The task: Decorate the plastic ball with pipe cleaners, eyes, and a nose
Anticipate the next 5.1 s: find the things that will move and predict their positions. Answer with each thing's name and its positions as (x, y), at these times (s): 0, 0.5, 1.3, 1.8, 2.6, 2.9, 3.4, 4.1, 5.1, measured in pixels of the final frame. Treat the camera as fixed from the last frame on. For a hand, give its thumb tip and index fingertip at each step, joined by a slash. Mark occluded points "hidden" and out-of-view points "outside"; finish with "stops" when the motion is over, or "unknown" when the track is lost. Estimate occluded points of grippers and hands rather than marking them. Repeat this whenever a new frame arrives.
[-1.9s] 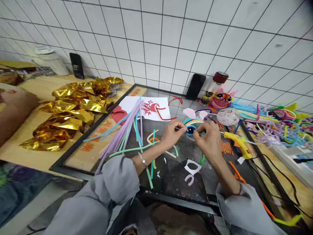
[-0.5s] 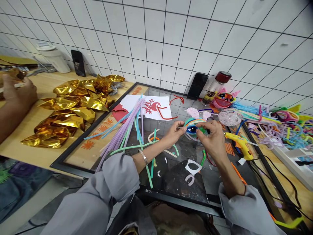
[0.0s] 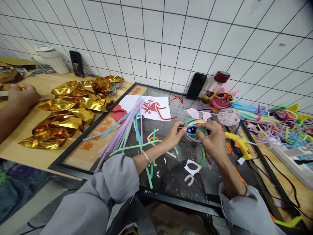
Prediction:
right hand: (198, 130)/(196, 128) (198, 131)/(196, 129) (198, 131)/(196, 129) (198, 131)/(197, 128) (198, 131)/(204, 123) (198, 131)/(204, 123) (197, 130)/(210, 116) (198, 131)/(206, 119) (197, 131)/(204, 120)

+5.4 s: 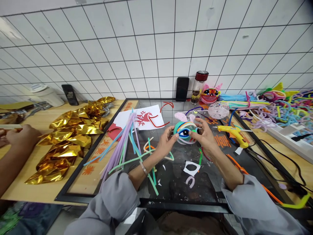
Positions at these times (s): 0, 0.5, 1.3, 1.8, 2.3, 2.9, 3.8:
left hand: (180, 134)/(178, 129) (180, 134)/(178, 128) (178, 135)/(176, 132) (178, 135)/(181, 135) (178, 134)/(181, 135) (177, 135)/(178, 134) (178, 135)/(174, 133)

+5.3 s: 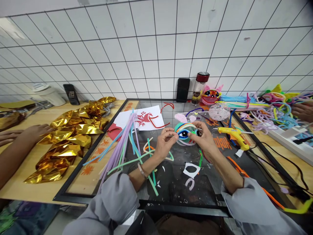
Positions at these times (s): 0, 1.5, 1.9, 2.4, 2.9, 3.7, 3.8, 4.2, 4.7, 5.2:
left hand: (178, 136)/(178, 138) (183, 135)/(180, 127) (183, 135)/(179, 127) (184, 136)/(179, 128) (182, 137)/(176, 127) stops
right hand: (188, 134)/(192, 125) (189, 134)/(192, 125) (188, 134)/(189, 125) (188, 134)/(191, 124) (188, 136)/(193, 123) (188, 136)/(192, 133) (188, 136)/(191, 133) (188, 136)/(188, 134) stops

